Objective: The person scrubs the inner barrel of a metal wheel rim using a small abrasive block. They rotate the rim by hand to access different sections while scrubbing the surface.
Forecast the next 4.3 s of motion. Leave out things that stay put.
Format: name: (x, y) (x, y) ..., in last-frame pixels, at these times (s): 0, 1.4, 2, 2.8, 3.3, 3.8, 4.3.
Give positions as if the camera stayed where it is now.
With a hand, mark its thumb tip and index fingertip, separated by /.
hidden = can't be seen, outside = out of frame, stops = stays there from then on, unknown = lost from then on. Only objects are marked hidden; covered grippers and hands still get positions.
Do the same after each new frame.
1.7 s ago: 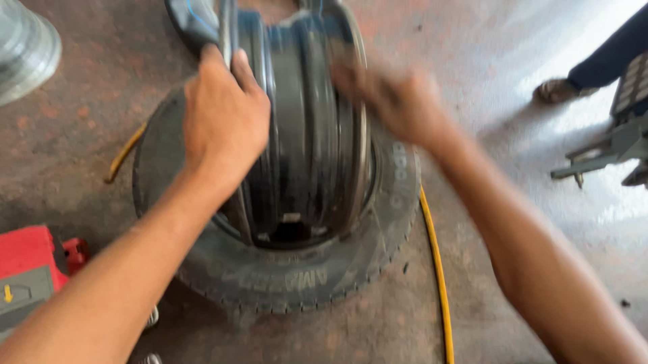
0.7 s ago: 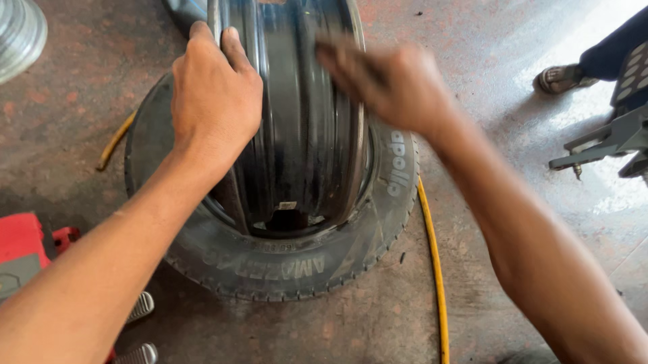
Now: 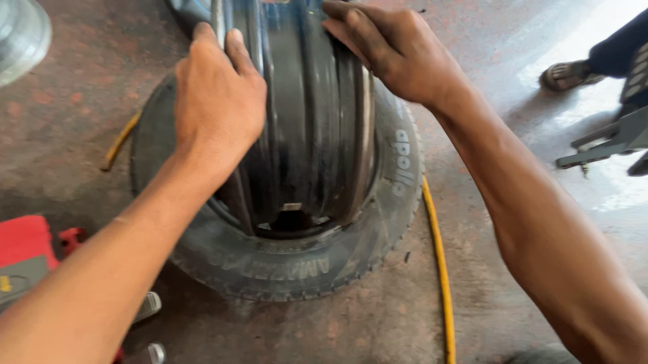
small brown abrasive block: (336, 28) (329, 12) (348, 103) (336, 20) (413, 9) (355, 104) (354, 30)
left hand: (234, 34)/(225, 49) (239, 86)/(231, 98) (233, 25)/(230, 44) (232, 23)/(226, 40) (228, 17)/(227, 45) (227, 18)/(230, 46) (229, 26)/(228, 52)
right hand: (352, 30)/(332, 12) (338, 1)/outside (351, 93)/(332, 69) (348, 33)/(333, 16) outside (383, 102)/(347, 80) (394, 71)/(361, 26)

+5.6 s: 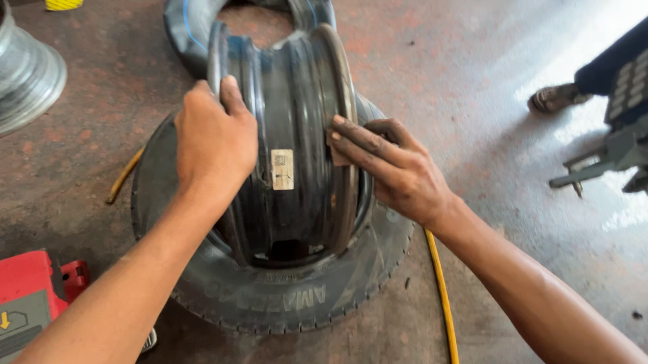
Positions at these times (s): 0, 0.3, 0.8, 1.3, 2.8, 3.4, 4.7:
black metal wheel rim: (286, 147) (291, 145) (290, 142) (293, 143) (276, 124) (284, 125) (285, 144)
small brown abrasive block: (340, 149) (346, 141) (335, 47) (346, 155) hidden (404, 150) (345, 159)
left hand: (229, 79)/(232, 105) (236, 77)/(232, 100) (234, 78)/(230, 103) (236, 78)/(234, 105) (219, 52)/(209, 75) (358, 179)/(355, 130) (264, 114)/(261, 79)
right hand: (361, 134)/(331, 118) (358, 125)/(340, 103) (372, 78)/(338, 47) (350, 143)/(331, 133) unknown

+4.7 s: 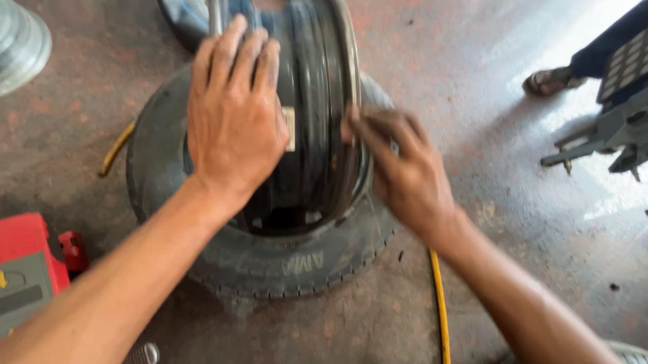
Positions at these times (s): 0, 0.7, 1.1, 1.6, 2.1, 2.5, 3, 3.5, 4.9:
black metal wheel rim: (287, 113) (283, 116) (287, 116) (290, 119) (291, 114) (289, 107) (286, 108) (289, 106) (301, 102)
small brown abrasive block: (348, 127) (345, 71) (336, 23) (343, 128) (346, 62) (344, 82) (339, 66) (343, 84) (422, 146)
left hand: (266, 81)/(263, 44) (263, 86)/(253, 47) (261, 91)/(258, 50) (247, 86)/(208, 48) (236, 60)/(222, 70) (237, 57)/(220, 65) (235, 64)/(222, 76) (232, 61)/(217, 70) (265, 45)/(247, 47)
right hand: (378, 137)/(347, 102) (380, 108)/(347, 74) (373, 52)/(342, 32) (355, 133)/(336, 108) (360, 100)/(341, 69) (366, 110)/(345, 69) (369, 87)/(339, 68) (370, 84)/(340, 49) (425, 144)/(418, 132)

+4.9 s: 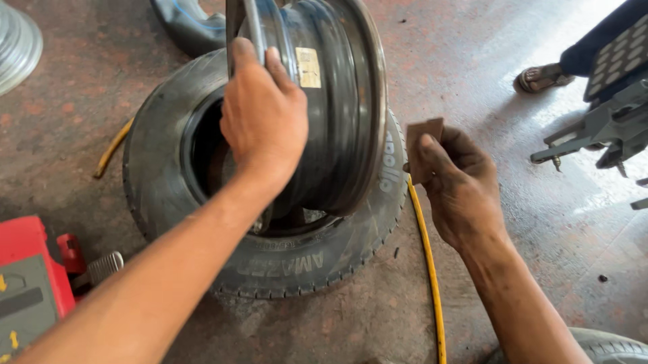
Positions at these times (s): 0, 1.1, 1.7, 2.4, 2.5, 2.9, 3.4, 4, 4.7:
black metal wheel rim: (307, 106) (314, 129) (313, 125) (308, 115) (312, 121) (312, 112) (316, 112) (310, 114) (305, 111)
small brown abrasive block: (423, 148) (369, 124) (361, 86) (352, 72) hidden hidden hidden hidden (354, 121)
left hand: (273, 52)/(255, 54) (271, 71)/(248, 72) (269, 72)/(251, 79) (268, 75)/(246, 76) (271, 75)/(248, 77) (274, 77)/(250, 77) (274, 71)/(253, 73) (275, 75)/(247, 71) (268, 67)/(243, 66)
right hand: (426, 146)/(419, 134) (370, 130)/(375, 115) (367, 106)/(370, 96) (364, 91)/(353, 55) (347, 36)/(343, 18) (341, 21)/(341, 13) (348, 40)/(342, 27) (344, 31)/(343, 20) (382, 151)/(366, 109)

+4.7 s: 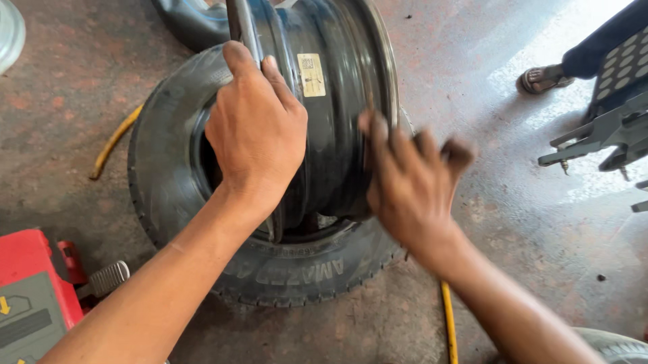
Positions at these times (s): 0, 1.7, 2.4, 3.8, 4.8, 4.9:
small brown abrasive block: (366, 123) hidden hidden hidden (368, 146) (369, 148)
left hand: (276, 64)/(248, 61) (299, 172)/(268, 160) (290, 78)/(266, 83) (287, 65)/(265, 77) (301, 105)/(273, 98) (300, 112)/(270, 102)
right hand: (392, 155)/(380, 111) (362, 18)/(360, 5) (386, 75)/(369, 40) (395, 130)/(382, 86) (377, 163)/(376, 133) (375, 158)/(377, 128)

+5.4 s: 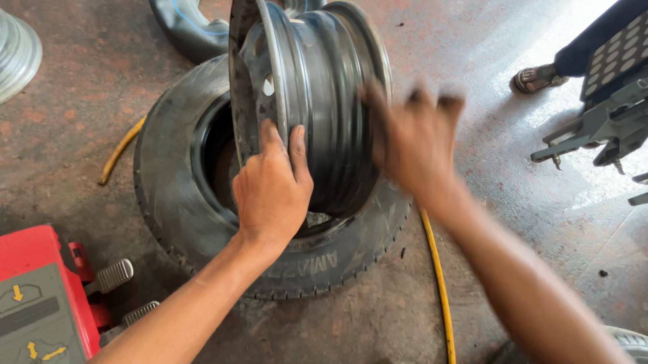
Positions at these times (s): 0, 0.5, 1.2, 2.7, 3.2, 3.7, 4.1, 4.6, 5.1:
black metal wheel rim: (310, 109) (315, 95) (311, 115) (318, 120) (315, 118) (310, 118) (308, 120) (319, 115) (311, 123)
small brown abrasive block: (364, 95) (369, 155) (370, 88) (354, 23) (375, 127) (364, 69) (357, 53) (355, 20) (368, 114)
left hand: (302, 132)/(273, 124) (301, 158)/(283, 147) (281, 20)/(271, 47) (282, 26)/(265, 41) (283, 19)/(265, 35) (278, 29)/(262, 43) (280, 29)/(266, 45) (286, 30)/(264, 32) (282, 42)/outside
right hand: (376, 115)/(365, 86) (377, 176)/(378, 146) (383, 120)/(370, 94) (378, 42)/(361, 17) (393, 154)/(377, 100) (383, 96)/(366, 70) (376, 76)/(358, 51) (378, 43)/(358, 32) (384, 150)/(368, 116)

